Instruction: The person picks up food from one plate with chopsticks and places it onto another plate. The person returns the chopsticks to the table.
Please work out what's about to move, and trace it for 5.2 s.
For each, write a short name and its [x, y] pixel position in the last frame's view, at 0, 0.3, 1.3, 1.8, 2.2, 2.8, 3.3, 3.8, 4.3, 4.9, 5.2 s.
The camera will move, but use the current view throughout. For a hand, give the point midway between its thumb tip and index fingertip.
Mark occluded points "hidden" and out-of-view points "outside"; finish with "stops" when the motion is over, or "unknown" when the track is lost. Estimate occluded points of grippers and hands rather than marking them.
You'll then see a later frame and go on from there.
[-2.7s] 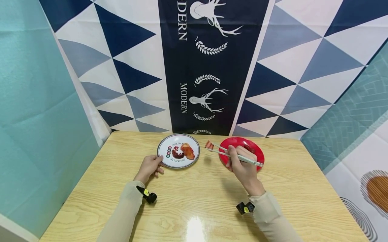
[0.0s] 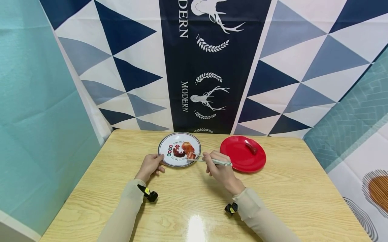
pair of pale green chopsticks: [211, 160] [209, 160] [211, 159] [222, 163] [229, 166] [249, 169] [266, 173] [279, 175] [289, 175] [288, 169] [285, 166]
right hand: [210, 160] [209, 161] [210, 160] [221, 166] [227, 167] [247, 170] [265, 172] [278, 171] [288, 168] [287, 162] [286, 160]

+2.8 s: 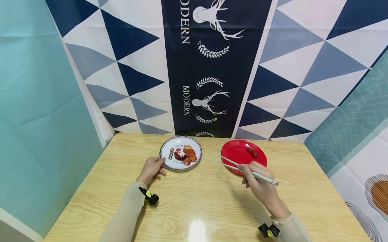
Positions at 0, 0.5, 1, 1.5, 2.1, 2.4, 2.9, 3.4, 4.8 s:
pair of pale green chopsticks: [249, 172] [266, 176] [280, 178] [290, 178] [289, 173] [286, 169] [282, 168] [278, 166] [265, 158]
right hand: [247, 173] [266, 176] [278, 174] [288, 172] [287, 166] [286, 164] [281, 163] [277, 163] [266, 156]

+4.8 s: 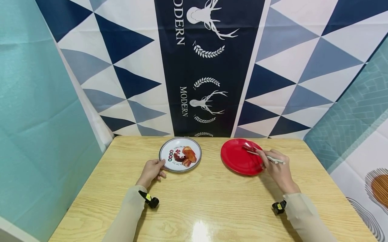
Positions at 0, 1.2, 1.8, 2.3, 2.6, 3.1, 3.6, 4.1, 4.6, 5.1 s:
pair of pale green chopsticks: [265, 157] [264, 155] [268, 158] [271, 159] [273, 160] [276, 161] [277, 161] [280, 163] [282, 165] [285, 166]
right hand: [265, 154] [266, 154] [269, 155] [272, 154] [274, 154] [278, 155] [278, 155] [281, 156] [283, 158] [286, 158]

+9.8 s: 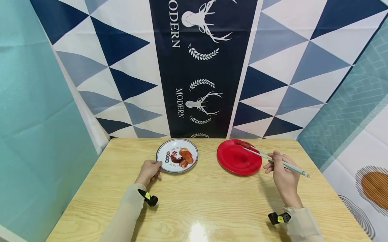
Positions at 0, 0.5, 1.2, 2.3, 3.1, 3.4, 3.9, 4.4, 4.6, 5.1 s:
pair of pale green chopsticks: [276, 161] [275, 161] [275, 161] [269, 160] [264, 157] [262, 156] [258, 154] [251, 154] [250, 154] [248, 154]
long dark red meat piece: [244, 144] [242, 144] [242, 144] [237, 144] [231, 142] [229, 141] [225, 140] [219, 141] [218, 141] [216, 141]
right hand: [277, 154] [277, 154] [276, 154] [271, 153] [265, 151] [263, 150] [259, 148] [253, 149] [251, 148] [248, 149]

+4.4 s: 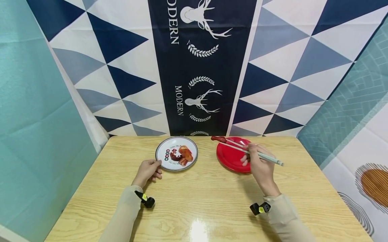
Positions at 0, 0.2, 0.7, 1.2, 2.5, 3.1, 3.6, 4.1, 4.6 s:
pair of pale green chopsticks: [251, 152] [250, 152] [248, 152] [245, 153] [236, 152] [230, 154] [223, 155] [218, 156] [215, 157]
long dark red meat piece: [219, 139] [218, 139] [215, 139] [212, 140] [206, 142] [201, 146] [196, 148] [192, 150] [189, 151]
right hand: [252, 147] [251, 146] [248, 146] [245, 148] [236, 148] [230, 149] [223, 151] [218, 152] [215, 153]

